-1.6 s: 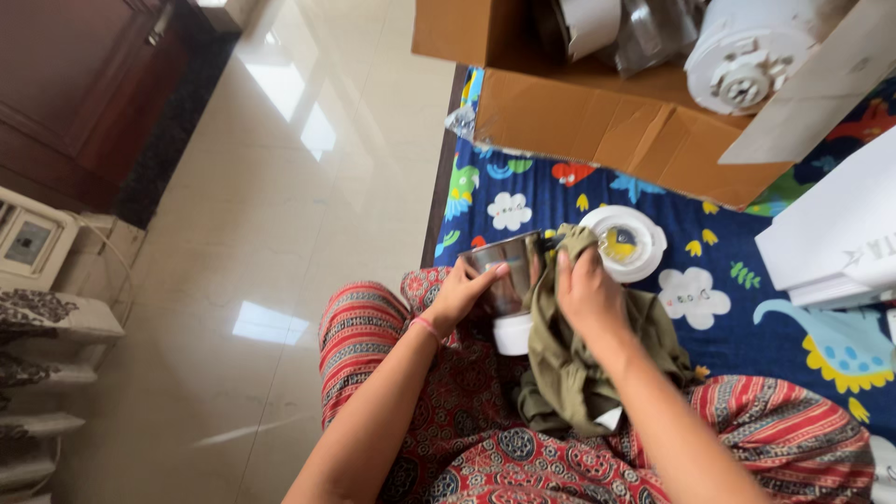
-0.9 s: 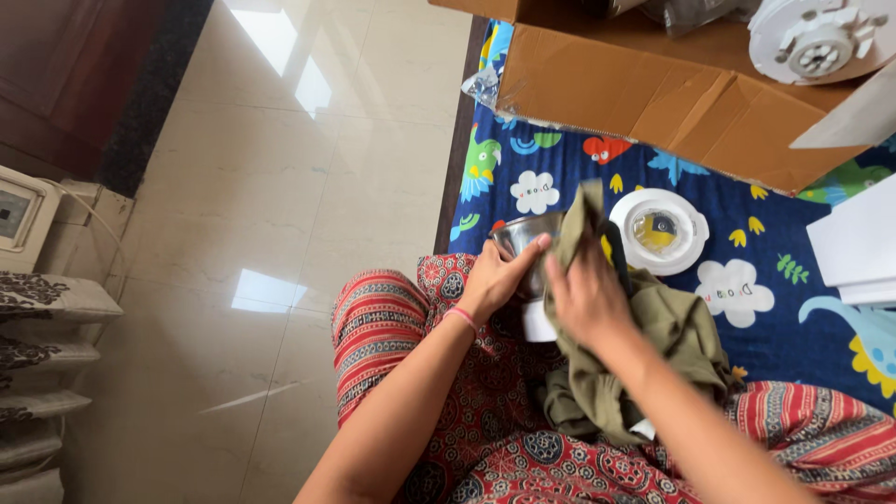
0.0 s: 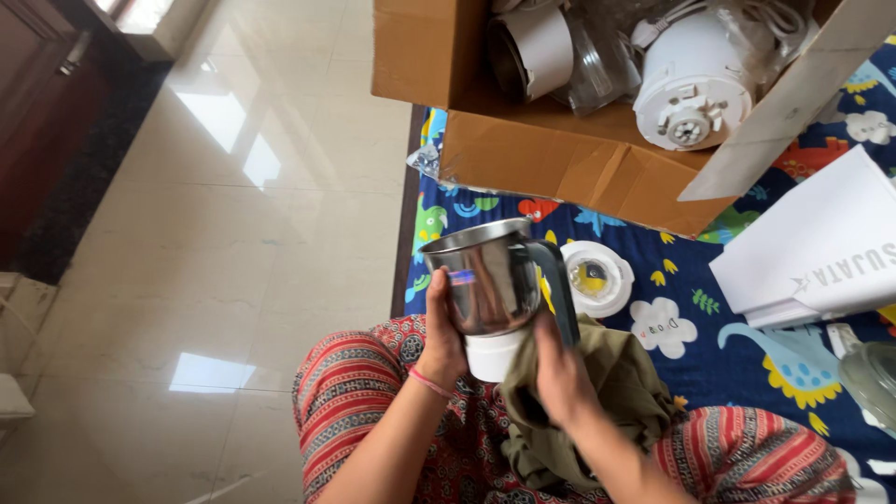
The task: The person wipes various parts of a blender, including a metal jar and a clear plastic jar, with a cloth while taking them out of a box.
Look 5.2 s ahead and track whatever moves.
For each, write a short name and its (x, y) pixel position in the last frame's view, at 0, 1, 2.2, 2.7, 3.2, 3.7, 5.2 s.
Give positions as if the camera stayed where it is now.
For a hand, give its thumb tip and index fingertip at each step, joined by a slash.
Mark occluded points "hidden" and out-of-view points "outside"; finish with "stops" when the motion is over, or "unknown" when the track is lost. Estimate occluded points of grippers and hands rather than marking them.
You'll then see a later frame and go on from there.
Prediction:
steel blender jar with black handle: (490, 294) (527, 280) (543, 273) (523, 274) (557, 294) (564, 300) (490, 315)
olive green cloth: (595, 399) (572, 403) (571, 396) (571, 409) (555, 395) (550, 399) (573, 381)
left hand: (437, 274)/(480, 260) (540, 333)/(469, 249) (514, 314)/(490, 279) (518, 300)/(480, 276) (515, 321)/(502, 276) (521, 320)/(509, 276) (485, 295)/(487, 303)
right hand: (545, 323)/(531, 307) (578, 344)/(543, 345) (592, 304)/(588, 300) (583, 333)/(577, 323) (524, 313)/(519, 307) (527, 312)/(532, 318) (499, 365)/(499, 311)

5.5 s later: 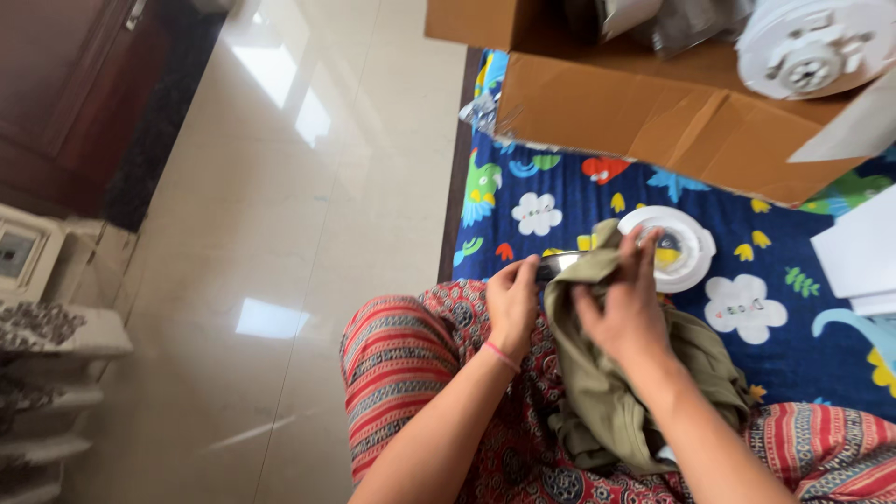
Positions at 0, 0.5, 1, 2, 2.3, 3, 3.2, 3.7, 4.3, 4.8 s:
steel blender jar with black handle: (559, 266) (562, 233) (547, 259) (556, 255) (523, 256) (511, 264) (508, 266) (516, 266) (630, 282) (616, 327)
olive green cloth: (623, 371) (655, 365) (622, 373) (637, 374) (631, 363) (594, 349) (594, 353) (598, 355) (668, 362) (666, 399)
left hand: (532, 256)/(542, 263) (496, 251)/(510, 249) (492, 248)/(504, 263) (483, 240)/(505, 235) (470, 234)/(514, 230) (462, 234)/(514, 230) (463, 233)/(514, 234) (475, 244)/(513, 235) (600, 296)/(590, 250) (618, 331)/(603, 272)
right hand: (577, 288)/(634, 228) (548, 332)/(534, 269) (576, 285)/(586, 256) (572, 297)/(593, 265) (554, 293)/(570, 234) (543, 247)/(541, 204) (525, 225)/(541, 206) (559, 258)/(558, 225) (748, 231)/(705, 227) (637, 272)/(641, 242)

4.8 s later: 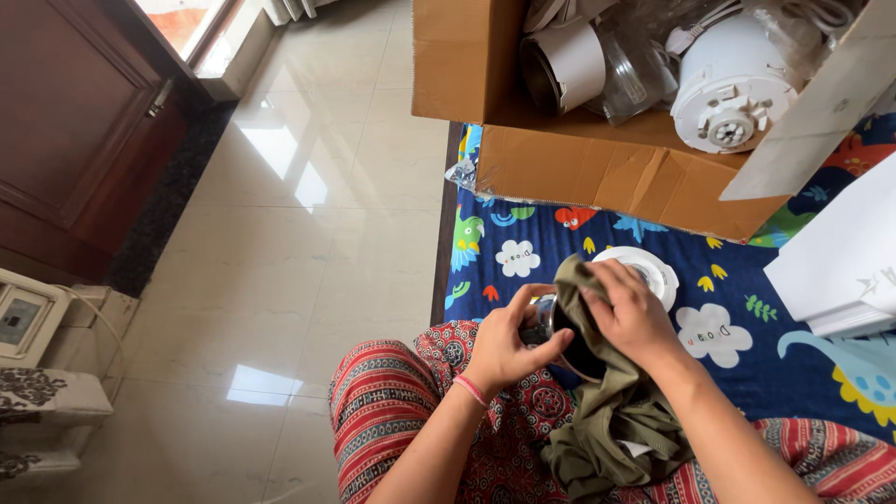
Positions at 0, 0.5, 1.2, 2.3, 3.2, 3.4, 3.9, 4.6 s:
steel blender jar with black handle: (567, 333) (539, 352) (508, 357) (531, 309) (582, 256) (587, 266) (567, 286) (535, 299)
olive green cloth: (619, 399) (627, 389) (627, 393) (629, 391) (660, 396) (655, 394) (636, 404) (619, 388)
left hand: (568, 335)/(554, 288) (499, 330)/(508, 297) (480, 337)/(478, 315) (494, 315)/(467, 276) (577, 283)/(560, 270) (526, 273)/(586, 271) (584, 296)/(578, 283) (512, 300)/(536, 315)
right hand: (586, 289)/(587, 265) (683, 322)/(665, 315) (565, 355)/(567, 339) (639, 322)/(642, 315) (598, 335)/(602, 302) (587, 337)/(616, 297) (629, 308)/(624, 305) (645, 325)/(626, 317)

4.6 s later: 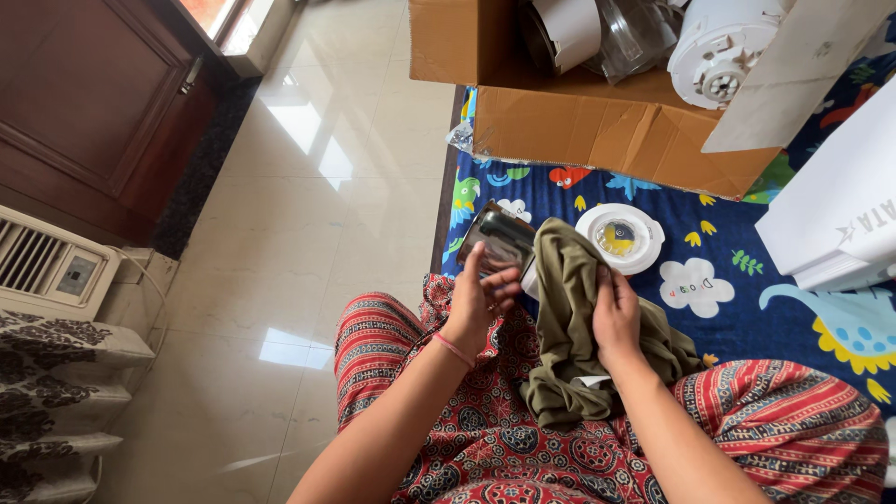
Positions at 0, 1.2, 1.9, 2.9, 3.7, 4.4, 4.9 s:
steel blender jar with black handle: (501, 248) (525, 232) (606, 252) (507, 244) (493, 259) (504, 251) (499, 251)
olive green cloth: (577, 329) (588, 331) (584, 368) (544, 357) (549, 362) (546, 360) (559, 358)
left hand: (477, 247)/(504, 264) (453, 223)/(463, 245) (507, 229)/(523, 215) (469, 229)/(461, 236) (471, 247)/(462, 240) (486, 240)/(475, 240) (472, 230)/(469, 235)
right hand: (602, 271)/(587, 265) (575, 284)/(590, 253) (561, 323)/(539, 333) (484, 279)/(493, 277) (478, 284)/(488, 277) (497, 287)/(506, 286) (486, 291)/(491, 290)

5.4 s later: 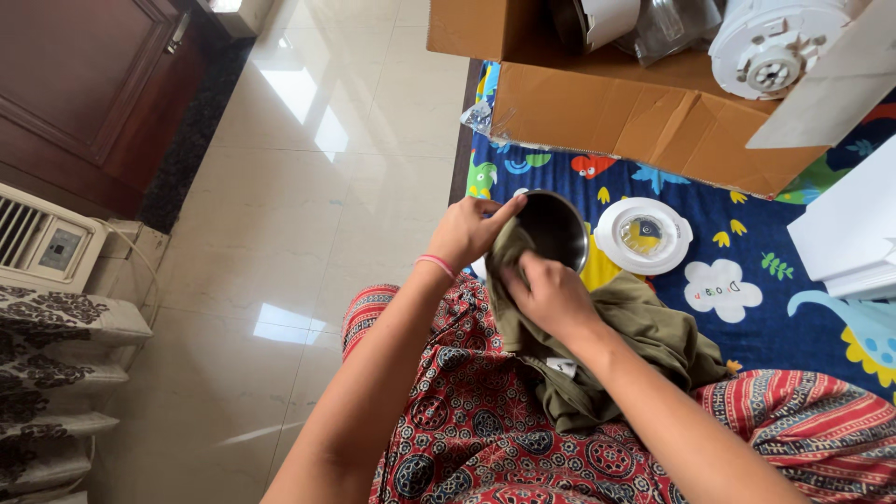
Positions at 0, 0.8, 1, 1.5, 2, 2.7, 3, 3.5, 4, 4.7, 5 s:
steel blender jar with black handle: (543, 235) (557, 251) (574, 251) (557, 277) (579, 252) (552, 248) (534, 264) (525, 269) (512, 247) (540, 250) (550, 255)
olive green cloth: (595, 350) (583, 356) (585, 348) (597, 327) (599, 330) (589, 324) (575, 312) (598, 342) (597, 310) (620, 330) (626, 341)
left hand: (522, 202)/(495, 230) (542, 224)/(516, 223) (567, 225)/(530, 232) (526, 198)/(586, 240) (491, 203)/(560, 221) (490, 245)/(495, 234) (490, 244)/(489, 231) (509, 249)/(496, 245) (509, 243)/(497, 241) (515, 240)/(495, 238) (526, 253)/(490, 212)
right hand: (507, 266)/(519, 263) (544, 283)/(545, 276) (550, 268)/(539, 270) (617, 213)/(617, 219) (532, 267)/(534, 220) (574, 286)/(545, 261) (588, 260)/(592, 217) (570, 236)/(580, 250) (507, 284)/(540, 212) (524, 321)/(587, 256) (544, 301)/(605, 265)

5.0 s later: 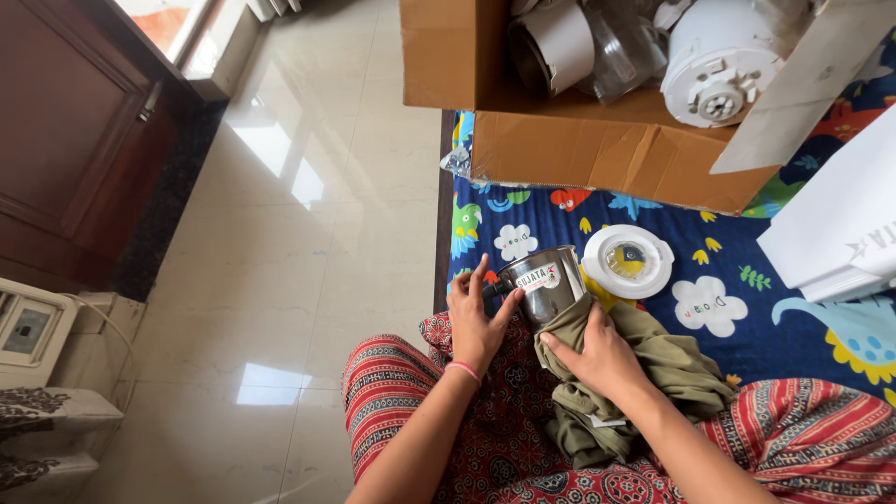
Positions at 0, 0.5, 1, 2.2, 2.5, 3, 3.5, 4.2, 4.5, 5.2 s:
steel blender jar with black handle: (546, 291) (561, 310) (584, 291) (537, 321) (558, 319) (573, 384) (576, 396) (548, 374) stops
olive green cloth: (630, 371) (639, 393) (687, 360) (612, 366) (621, 393) (646, 383) (647, 372) (618, 371) (617, 373) (632, 363)
left hand: (522, 292)/(483, 254) (560, 310)/(525, 288) (603, 325)/(560, 276) (562, 355)/(510, 266) (584, 363)/(543, 265) (584, 430)/(584, 348) (569, 450)/(598, 394) (561, 422)/(550, 343) stops
right hand: (545, 338)/(600, 296) (599, 337)/(598, 331) (782, 291)/(735, 269) (548, 279)/(532, 266) (564, 304)/(548, 291) (573, 318)/(554, 299) (622, 349)/(609, 346) (533, 291)/(523, 270) (529, 274)/(530, 284) (573, 338)/(572, 316)

